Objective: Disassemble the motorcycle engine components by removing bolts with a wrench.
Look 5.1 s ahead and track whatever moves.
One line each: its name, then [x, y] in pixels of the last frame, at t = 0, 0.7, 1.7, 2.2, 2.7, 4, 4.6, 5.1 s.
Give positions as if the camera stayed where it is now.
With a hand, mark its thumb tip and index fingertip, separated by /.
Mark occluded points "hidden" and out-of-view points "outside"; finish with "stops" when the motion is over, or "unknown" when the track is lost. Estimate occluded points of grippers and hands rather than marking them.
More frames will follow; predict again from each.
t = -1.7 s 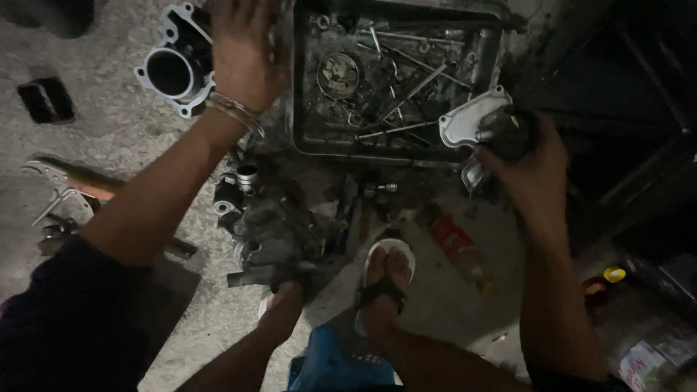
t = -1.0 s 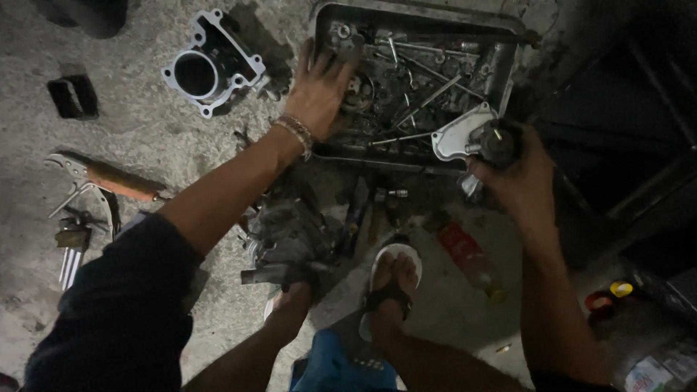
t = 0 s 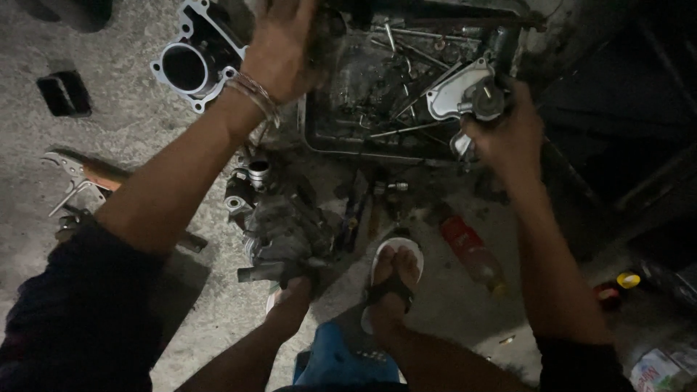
silver valve cover: [466, 101] [447, 120] [405, 138] [409, 144] stops
round cam sprocket: [325, 41] [333, 92] [348, 114] stops
long shiny steel bolt: [425, 56] [425, 56] [425, 56] [425, 56] [425, 56] [423, 79] [415, 73] [415, 73]
left hand: [329, 68]/outside [332, 124]/[339, 45] [352, 61]/[368, 5] [343, 92]/[347, 41] [337, 69]/[340, 40] [333, 24]/outside [343, 50]/[344, 30] [342, 56]/[342, 44]
right hand: [463, 122]/[496, 80] [448, 146]/[461, 95] [417, 165]/[412, 122] [482, 69]/[479, 47] [479, 51]/[477, 40] [454, 111]/[452, 101] [486, 69]/[487, 53] [485, 43]/[493, 9]

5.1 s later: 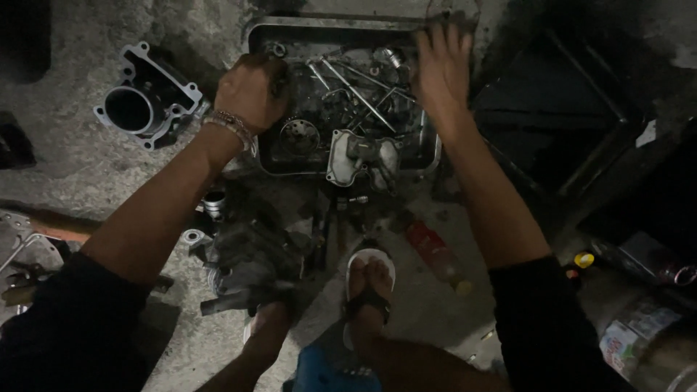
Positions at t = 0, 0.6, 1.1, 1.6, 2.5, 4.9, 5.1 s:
silver valve cover: [363, 160] [363, 160] [363, 160] [363, 160] [359, 158] [399, 70] [399, 70]
left hand: [286, 87]/[284, 75] [282, 89]/[278, 84] [287, 88]/[282, 87] [268, 66]/[271, 56] [251, 72]/[249, 67] [249, 111]/[254, 81] [273, 135]/[275, 104]
right hand: [416, 62]/[417, 33] [404, 125]/[401, 107] [425, 134]/[423, 132] [425, 68]/[420, 53] [366, 175]/[365, 122] [381, 126]/[377, 114] [371, 145]/[366, 134]

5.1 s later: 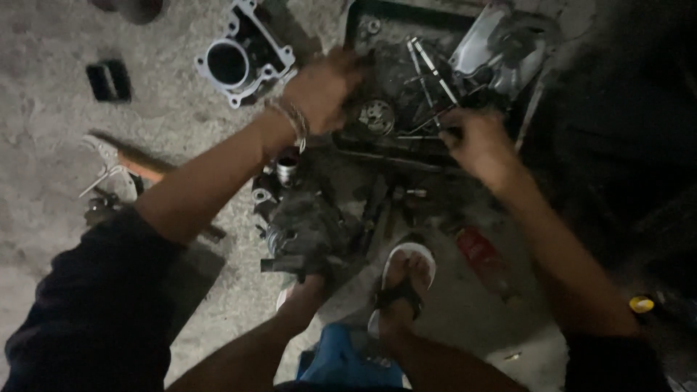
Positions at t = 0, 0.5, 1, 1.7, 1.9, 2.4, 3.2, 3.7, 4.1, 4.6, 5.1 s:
round cam sprocket: [376, 117] [376, 117] [372, 121] [365, 107] [365, 91] [362, 81] [375, 79] [375, 89] [398, 83] stops
plastic bottle with red label and yellow cap: [484, 261] [484, 261] [484, 261] [488, 259] [560, 257] [603, 270] stops
thin black gasket: [523, 192] [523, 192] [523, 192] [523, 192] [523, 192] [523, 192] [523, 192] [520, 204] [490, 202] [470, 198] [619, 176]
left hand: [355, 106]/[365, 74] [377, 144]/[402, 107] [356, 133]/[395, 104] [361, 101]/[368, 86] [368, 82]/[372, 61] [357, 67]/[345, 65] [359, 64]/[354, 65] [367, 76]/[365, 59] [461, 159]/[456, 132] [451, 142]/[449, 104] [375, 55]/[374, 24]
right hand: [448, 134]/[445, 122] [447, 154]/[430, 139] [585, 175]/[587, 160] [486, 271]/[496, 258] [547, 260]/[569, 278] [551, 266]/[604, 282] [486, 224]/[500, 212] [535, 219]/[547, 216] [512, 221]/[505, 221] [491, 219]/[487, 217] [618, 179]/[637, 175]

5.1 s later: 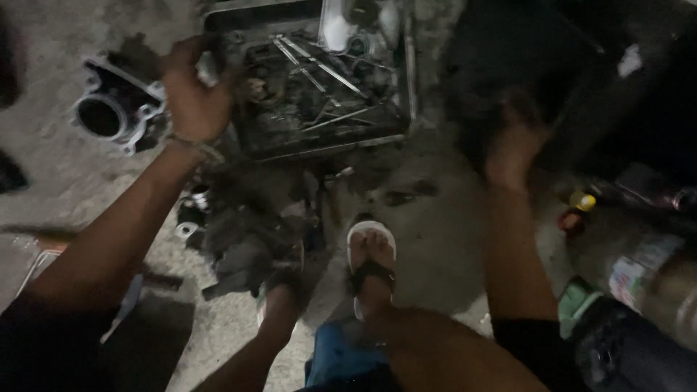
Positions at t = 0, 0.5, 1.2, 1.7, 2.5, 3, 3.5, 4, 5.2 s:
round cam sprocket: [259, 87] [259, 87] [250, 85] [254, 88] [302, 150] [285, 178] [266, 158] [250, 142] [248, 134]
thin black gasket: [503, 98] [480, 89] [486, 82] stops
left hand: [234, 66]/[218, 38] [219, 71]/[207, 46] [171, 51]/[177, 43] [193, 64]/[182, 44] [178, 59]/[172, 43] [195, 59]/[183, 41] [203, 56]/[192, 47] unknown
right hand: [500, 101]/[514, 92] [489, 104]/[503, 97] [266, 108]/[259, 91] [282, 107]/[273, 91] [333, 177]/[320, 163] [311, 204]/[303, 192] [289, 176]/[282, 169] [264, 156]/[271, 157] [261, 271]/[262, 225]

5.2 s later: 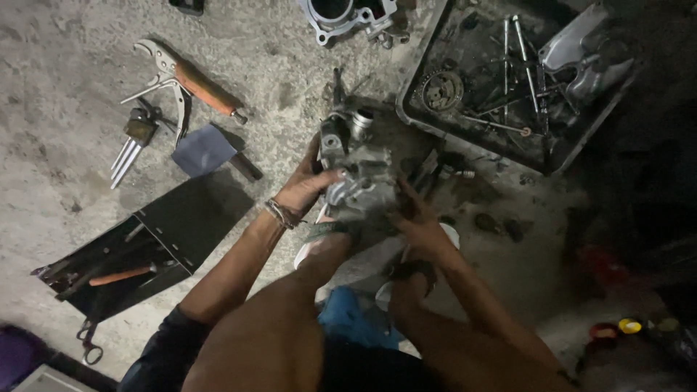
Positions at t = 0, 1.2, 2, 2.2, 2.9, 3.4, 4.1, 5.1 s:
grey cylinder head with water pump: [357, 174] [346, 180] [345, 173] [347, 167] [372, 147] [370, 138] [364, 170] [364, 171]
left hand: [341, 173]/[317, 130] [303, 147]/[326, 144] [320, 149]/[337, 149] [322, 155]/[337, 154] [337, 128]/[325, 159] [329, 117]/[320, 155] [339, 169]/[350, 176] [340, 186]/[350, 177]
right hand: [385, 215]/[397, 175] [378, 239]/[384, 174] [396, 213]/[392, 167] [389, 202]/[401, 161] [408, 177]/[409, 148] [401, 176]/[408, 156] [412, 179]/[406, 141] [496, 163]/[497, 149]

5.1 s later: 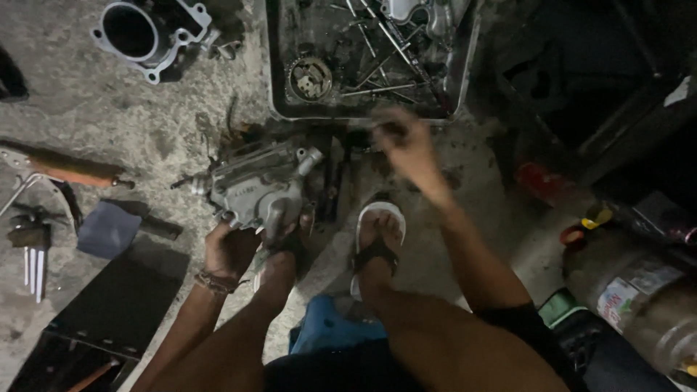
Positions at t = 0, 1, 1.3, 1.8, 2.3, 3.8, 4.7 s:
grey cylinder head with water pump: [259, 189] [258, 185] [261, 182] [257, 160] [256, 157] [251, 164] [259, 172]
left hand: [241, 214]/[251, 201] [231, 213]/[247, 199] [258, 244]/[194, 216] [286, 200]/[235, 135] [282, 205]/[227, 128] [284, 207]/[214, 121] [292, 219]/[252, 176]
right hand: [377, 132]/[371, 118] [382, 109]/[372, 87] [343, 196]/[337, 185] [333, 181]/[336, 171] [314, 178]/[316, 169] [307, 193]/[308, 177] [319, 206]/[316, 190]

